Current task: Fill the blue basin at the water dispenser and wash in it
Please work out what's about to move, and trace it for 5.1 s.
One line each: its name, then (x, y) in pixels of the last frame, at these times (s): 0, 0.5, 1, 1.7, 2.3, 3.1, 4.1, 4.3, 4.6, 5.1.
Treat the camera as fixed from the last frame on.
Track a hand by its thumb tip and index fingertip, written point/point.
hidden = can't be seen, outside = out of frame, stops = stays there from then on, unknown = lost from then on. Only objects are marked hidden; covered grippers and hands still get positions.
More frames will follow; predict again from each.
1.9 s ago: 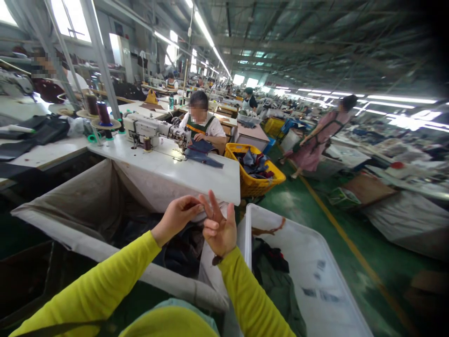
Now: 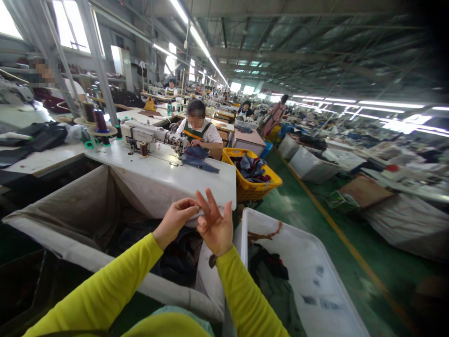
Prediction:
left hand: (202, 207)/(200, 208) (190, 207)/(190, 210) (191, 208)/(192, 206) (188, 206)/(185, 211) (196, 216)/(194, 218) (187, 207)/(184, 211) (197, 214)/(198, 211) (203, 219)/(206, 220) (193, 209)/(190, 218) (198, 218)/(197, 223)
right hand: (230, 200)/(208, 190) (235, 199)/(210, 186) (219, 209)/(205, 187) (210, 215)/(201, 191) (210, 216)/(201, 190) (219, 213)/(208, 187) (245, 206)/(214, 184) (235, 207)/(209, 186) (226, 209)/(212, 186) (213, 206)/(207, 186)

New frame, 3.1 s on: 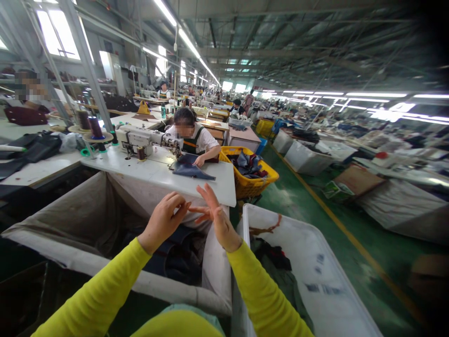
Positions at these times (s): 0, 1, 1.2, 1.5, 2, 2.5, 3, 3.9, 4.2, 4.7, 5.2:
left hand: (189, 205)/(186, 209) (199, 210)/(199, 208) (205, 214)/(207, 216) (194, 207)/(192, 215) (200, 214)/(199, 219) (193, 206)/(190, 211) (195, 214)/(196, 217) (147, 188)/(170, 179) (150, 195)/(178, 180) (163, 198)/(186, 182) (151, 186)/(173, 175)
right hand: (219, 207)/(208, 184) (243, 199)/(213, 181) (234, 201)/(209, 183) (226, 203)/(212, 183) (214, 202)/(207, 183) (218, 199)/(209, 182) (206, 205)/(202, 186) (194, 204)/(189, 196) (196, 204)/(191, 197) (189, 207)/(186, 209) (193, 209)/(196, 217)

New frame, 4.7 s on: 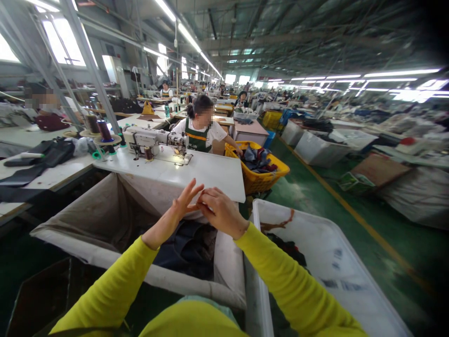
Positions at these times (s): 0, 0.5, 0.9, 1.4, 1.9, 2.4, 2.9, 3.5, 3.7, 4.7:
left hand: (175, 197)/(196, 180) (162, 185)/(183, 174) (175, 195)/(193, 179) (174, 190)/(190, 178) (168, 184)/(186, 175) (172, 184)/(189, 176) (163, 184)/(186, 177) (161, 204)/(176, 171) (181, 226)/(175, 172) (187, 222)/(170, 172)
right hand: (200, 205)/(197, 207) (204, 207)/(208, 215) (200, 205)/(200, 207) (198, 207)/(197, 208) (197, 203)/(194, 204) (193, 209)/(194, 209) (201, 205)/(198, 206) (173, 212)/(172, 214) (172, 212)/(171, 217) (172, 209)/(170, 212)

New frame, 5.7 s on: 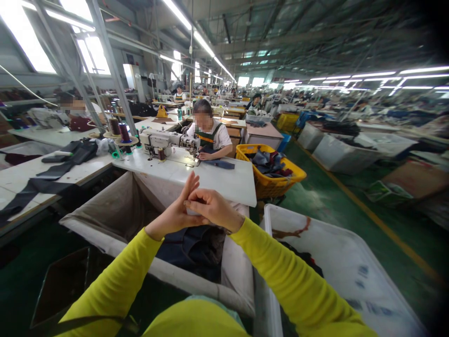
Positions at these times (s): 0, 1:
left hand: (207, 223)/(192, 172) (150, 175)/(181, 169)
right hand: (186, 203)/(190, 208) (172, 219)/(185, 236)

